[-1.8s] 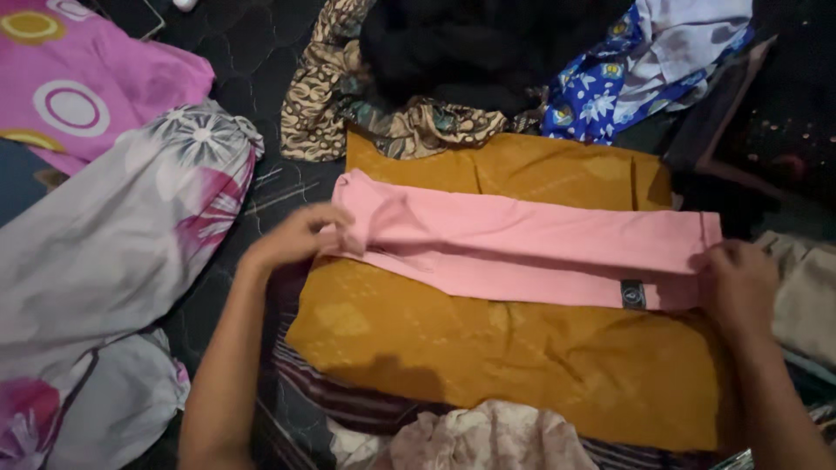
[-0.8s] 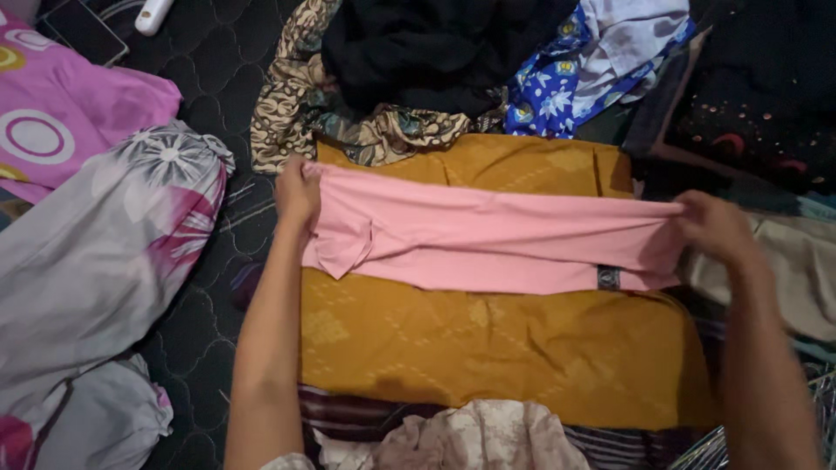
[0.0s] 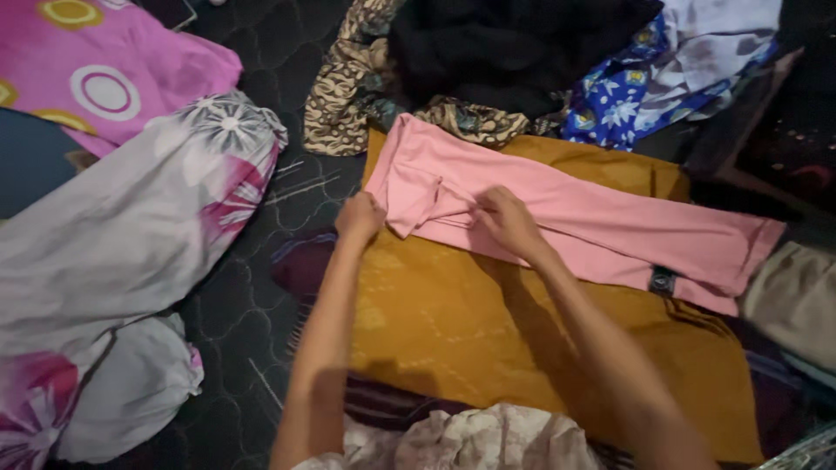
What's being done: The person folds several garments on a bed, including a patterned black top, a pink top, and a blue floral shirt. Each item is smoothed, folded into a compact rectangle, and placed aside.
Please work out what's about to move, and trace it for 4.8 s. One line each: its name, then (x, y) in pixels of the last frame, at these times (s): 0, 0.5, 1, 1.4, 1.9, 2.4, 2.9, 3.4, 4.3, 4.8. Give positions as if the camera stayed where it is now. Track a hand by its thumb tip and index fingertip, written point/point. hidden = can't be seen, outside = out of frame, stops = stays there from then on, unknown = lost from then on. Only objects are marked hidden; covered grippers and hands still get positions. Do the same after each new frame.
left hand: (382, 204)/(374, 206) (392, 203)/(386, 207) (393, 207)/(381, 201) (401, 199)/(382, 173) (415, 172)/(388, 162) (447, 206)/(438, 170) (530, 271)/(534, 260) (538, 274)/(554, 261) (605, 311)/(628, 296) (566, 214)/(571, 208)
right hand: (477, 212)/(479, 203) (455, 244)/(452, 234) (454, 252)/(454, 243) (471, 219)/(471, 207) (479, 207)/(495, 181) (479, 250)/(486, 219) (707, 287)/(733, 317) (736, 291)/(744, 289) (747, 321)/(755, 317) (715, 268)/(741, 283)

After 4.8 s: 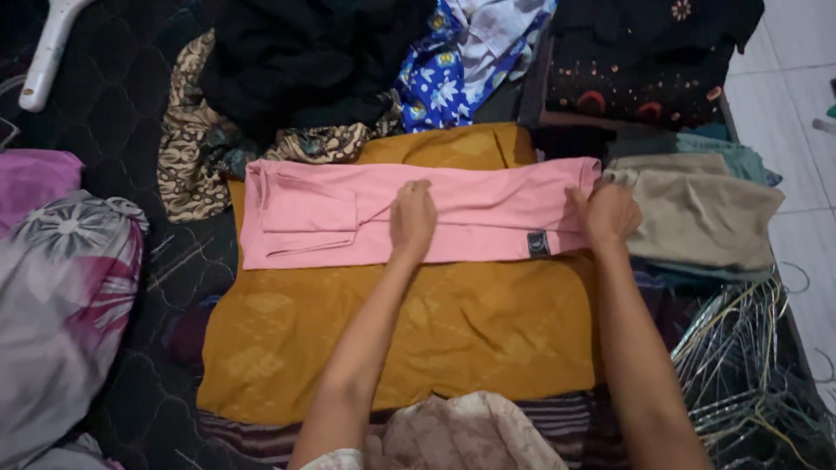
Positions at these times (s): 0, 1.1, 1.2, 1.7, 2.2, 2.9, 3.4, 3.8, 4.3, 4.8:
pink top: (423, 215) (427, 206) (426, 205) (423, 204) (422, 204) (421, 204) (422, 205) (419, 207) (420, 213) (373, 209)
left hand: (425, 193)/(429, 186) (436, 169)/(433, 164) (459, 181)/(454, 167) (474, 173)/(479, 153) (470, 201)/(472, 173) (455, 174)/(449, 161) (477, 217)/(455, 160) (476, 216)/(455, 161) (497, 221)/(524, 195) (407, 166)/(439, 165)
right hand: (569, 193)/(595, 198) (576, 173)/(600, 144) (572, 179)/(585, 151) (585, 147)/(583, 125) (587, 169)/(601, 141) (501, 169)/(501, 150) (541, 187)/(576, 135) (575, 220)/(598, 221) (585, 214)/(598, 194) (422, 210)/(429, 164)

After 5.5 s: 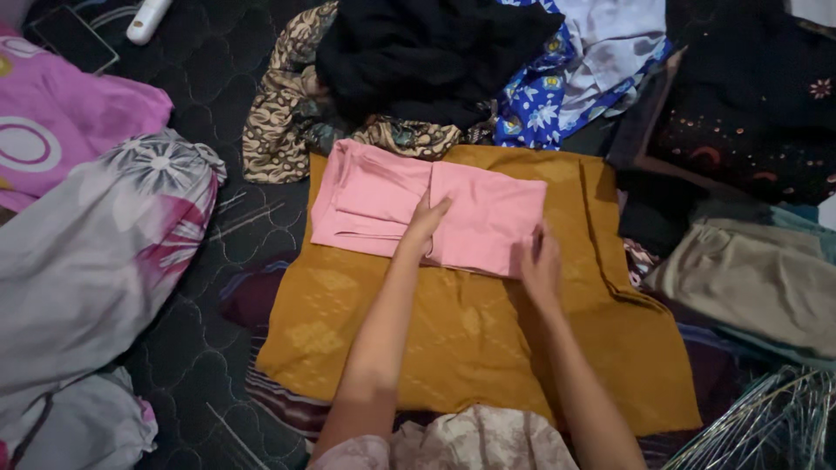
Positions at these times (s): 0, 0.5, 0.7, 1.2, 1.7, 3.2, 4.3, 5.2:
pink top: (430, 211) (429, 212) (427, 209) (426, 200) (429, 212) (490, 220) (493, 221) (531, 232)
left hand: (452, 198)/(446, 184) (441, 212)/(435, 185) (462, 211)/(461, 184) (479, 202)/(463, 175) (472, 213)/(458, 185) (458, 209)/(454, 191) (477, 265)/(471, 216) (498, 231)/(511, 222)
right hand: (522, 241)/(537, 223) (515, 203)/(532, 183) (503, 204)/(521, 180) (514, 209)/(531, 187) (523, 238)/(546, 236) (517, 237)/(530, 210) (506, 246)/(531, 217) (547, 259)/(545, 233)

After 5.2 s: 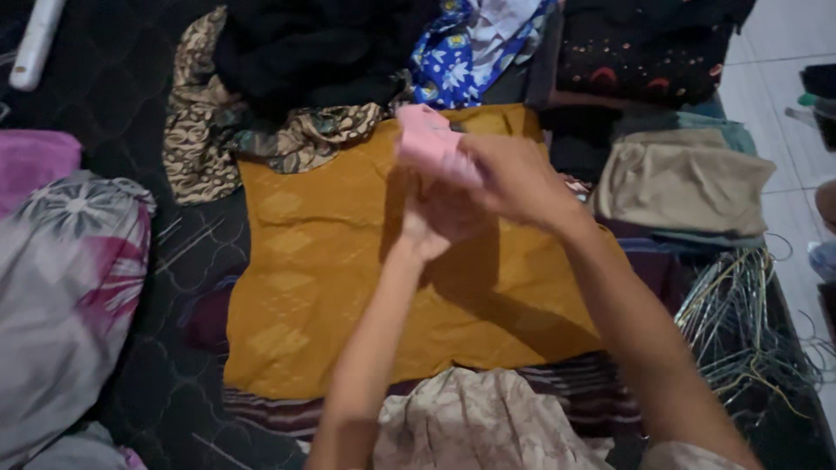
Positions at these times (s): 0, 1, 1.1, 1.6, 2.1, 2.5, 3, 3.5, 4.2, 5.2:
pink top: (436, 146) (715, 155) (710, 148) (699, 147) (695, 145) (693, 162) stops
blue floral shirt: (473, 46) (473, 46) (473, 46) (473, 46) (473, 46) (473, 46) outside outside (445, 168) (469, 208)
left hand: (434, 178)/(448, 170) (604, 113)/(661, 127) (620, 119)/(650, 140) (649, 163)/(629, 125) (671, 199)/(671, 151) (457, 217)/(435, 167) (425, 220)/(382, 169) (420, 205)/(377, 171) (344, 247)/(346, 242) (367, 160)/(323, 127)
right hand: (478, 187)/(471, 163) (748, 203)/(780, 160) (739, 191)/(767, 152) (726, 181)/(775, 145) (676, 151)/(702, 123) (631, 120)/(658, 88) (445, 72)/(465, 43) outside (450, 224)/(445, 212) (579, 152)/(606, 122)

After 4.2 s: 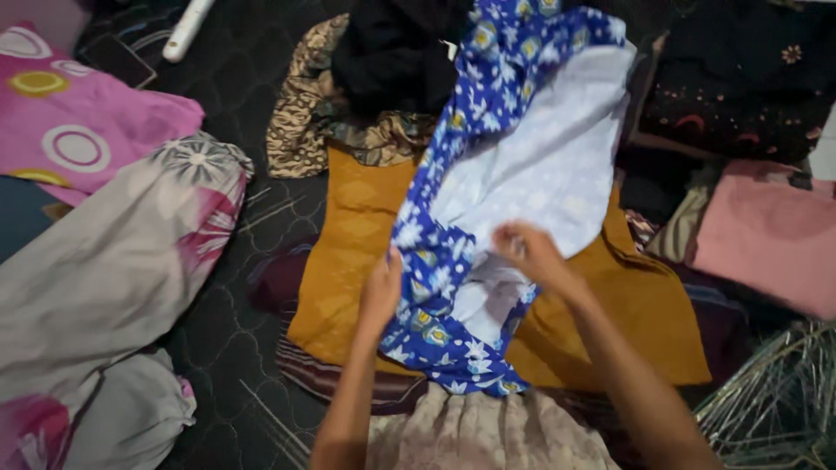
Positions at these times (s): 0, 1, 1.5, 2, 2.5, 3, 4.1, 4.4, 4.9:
blue floral shirt: (503, 196) (520, 237) (521, 233) (488, 244) (507, 235) (496, 274) (482, 263) (487, 255) (533, 235)
left hand: (394, 253)/(395, 249) (431, 176)/(398, 141) (387, 260)/(386, 258) (320, 245)/(305, 232) (426, 212)/(405, 205) (381, 241)/(384, 209) (487, 244)/(497, 238) (460, 219)/(485, 210) (453, 111)/(491, 112)
right hand: (498, 251)/(496, 238) (644, 202)/(677, 177) (472, 243)/(497, 247) (536, 217)/(568, 180) (463, 283)/(476, 279) (546, 392)/(539, 374) (524, 314)/(511, 277) (609, 289)/(601, 256) (637, 370)/(658, 357)

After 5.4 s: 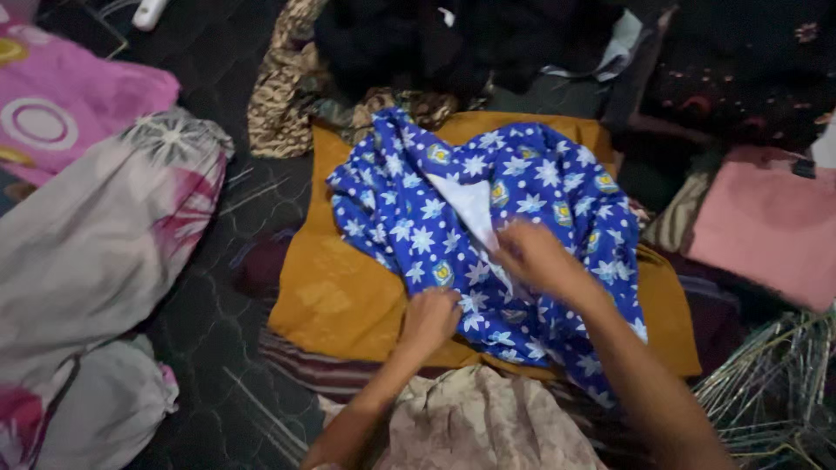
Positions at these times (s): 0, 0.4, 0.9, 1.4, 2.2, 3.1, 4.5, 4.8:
blue floral shirt: (496, 235) (485, 224) (496, 217) (492, 231) (491, 229) (496, 244) (501, 254) (499, 259)
left hand: (461, 307)/(456, 301) (454, 319)/(449, 287) (438, 212)/(427, 203) (427, 212)/(418, 210) (455, 203)/(445, 209) (502, 205)/(503, 205) (453, 260)/(455, 258) (476, 252)/(477, 252)
right hand: (497, 256)/(506, 251) (457, 118)/(466, 115) (452, 240)/(476, 243) (436, 322)/(443, 317) (521, 192)/(521, 197) (507, 221)/(515, 218) (479, 268)/(481, 263) (495, 268)/(496, 260)

